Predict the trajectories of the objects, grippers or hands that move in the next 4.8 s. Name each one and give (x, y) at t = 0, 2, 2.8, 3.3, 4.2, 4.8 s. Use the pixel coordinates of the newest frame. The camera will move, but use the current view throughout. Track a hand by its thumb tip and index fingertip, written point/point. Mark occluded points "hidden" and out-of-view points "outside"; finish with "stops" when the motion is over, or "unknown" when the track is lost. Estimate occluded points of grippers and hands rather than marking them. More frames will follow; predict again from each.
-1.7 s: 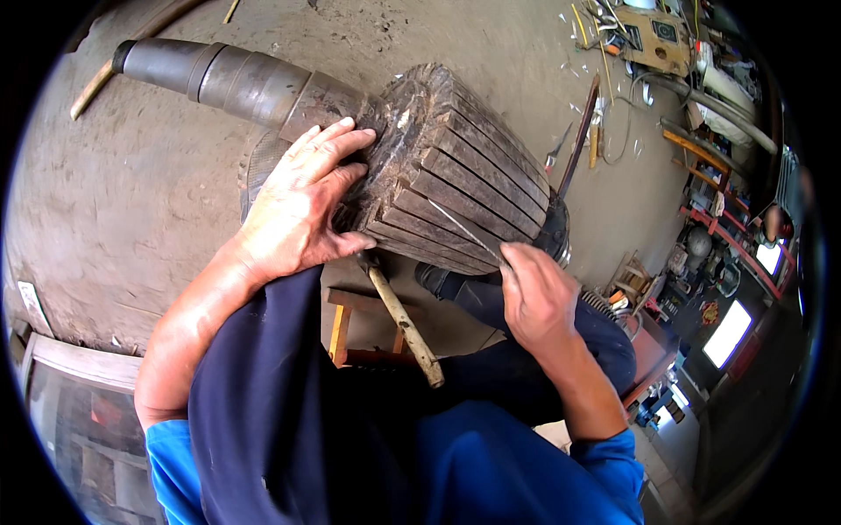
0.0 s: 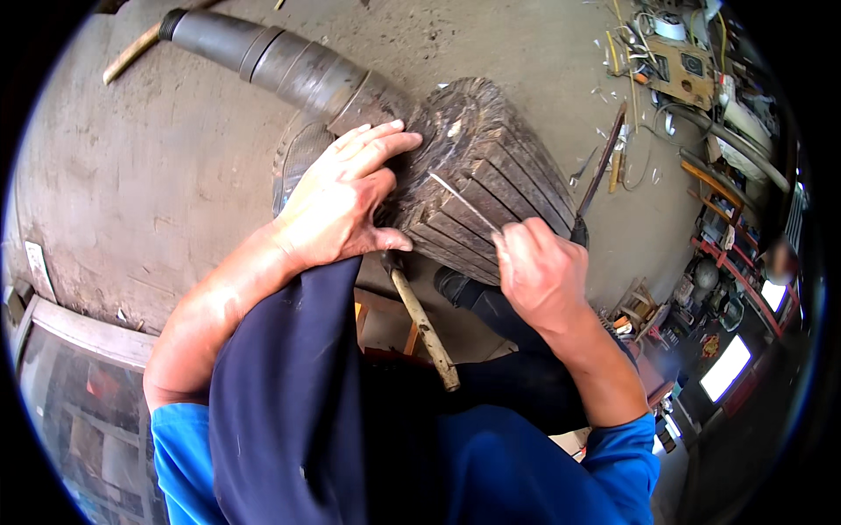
flat metal scraper blade: (473, 210) (662, 214) (665, 261) (668, 328) (661, 311) (693, 275)
slotted motor rotor with shaft: (460, 177) (490, 219) stops
right hand: (504, 245)/(513, 246) (663, 228)/(654, 222) (655, 291)/(668, 247) (669, 341)/(675, 283) (648, 339)/(642, 319) (674, 304)/(658, 291)

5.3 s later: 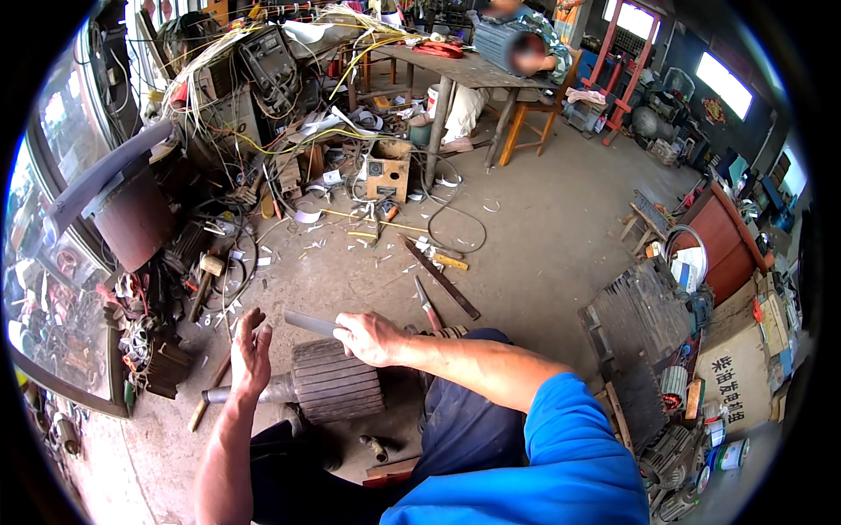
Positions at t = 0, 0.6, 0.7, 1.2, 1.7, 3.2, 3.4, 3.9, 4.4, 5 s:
flat metal scraper blade: (314, 324) (310, 329) (310, 330) (314, 339) (314, 322) (312, 341) (302, 348) (305, 348) (361, 329) (321, 387)
left hand: (267, 328)/(259, 311) (273, 329)/(275, 324) (275, 331)/(279, 327) (276, 330)/(280, 333) (275, 324)/(284, 328) (275, 336)/(280, 344) (263, 340)/(267, 351) (276, 341)/(276, 351) (228, 308)/(230, 309) (274, 386)/(265, 378)
right hand: (335, 330)/(344, 335) (334, 335)/(343, 342) (334, 335)/(344, 343) (336, 342)/(345, 345) (340, 329)/(350, 341) (341, 344)/(348, 344) (331, 348)/(344, 347) (333, 346)/(345, 347) (384, 335)/(388, 335) (335, 393)/(317, 384)

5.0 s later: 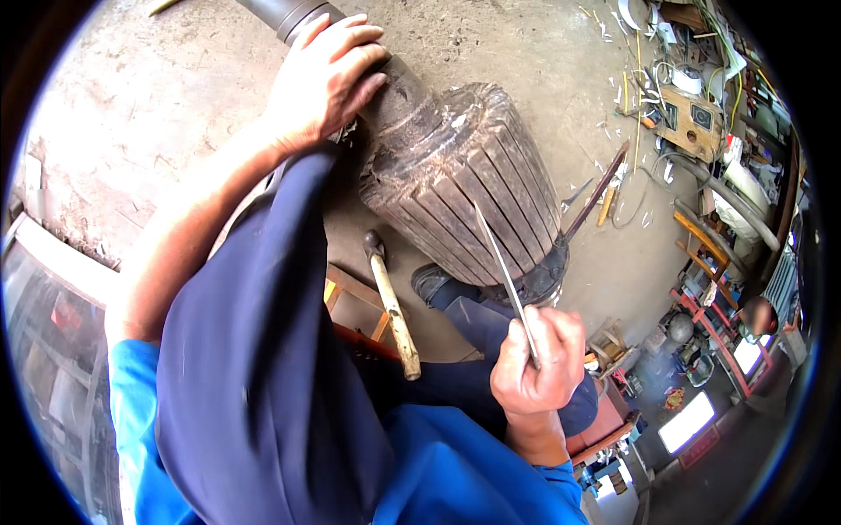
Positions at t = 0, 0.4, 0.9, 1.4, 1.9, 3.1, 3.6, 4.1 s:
flat metal scraper blade: (507, 282) (475, 253) (479, 229) (498, 230) (483, 231) (456, 248) (490, 218) (479, 226)
slotted motor rotor with shaft: (453, 171) (442, 160) (436, 160) (448, 155) (449, 159) (438, 162) (441, 158) (444, 159)
right hand: (509, 319)/(528, 306) (468, 284)/(466, 255) (473, 237)/(468, 206) (496, 238)/(490, 214) (475, 238)/(471, 208) (455, 266)/(452, 246) (485, 224)/(478, 200) (463, 225)/(458, 195)

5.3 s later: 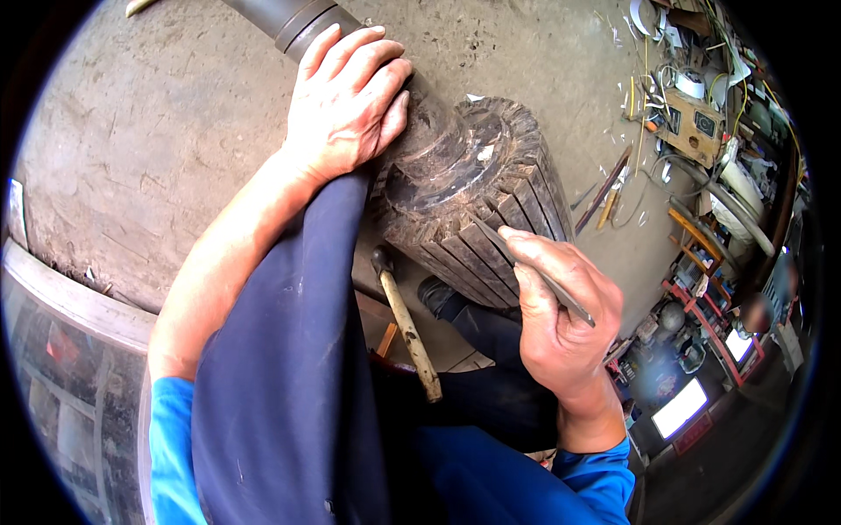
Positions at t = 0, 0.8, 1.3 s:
flat metal scraper blade: (536, 268) (487, 283) (520, 273)
right hand: (512, 267)/(515, 245) (484, 299)/(486, 286) (515, 282)/(518, 259)

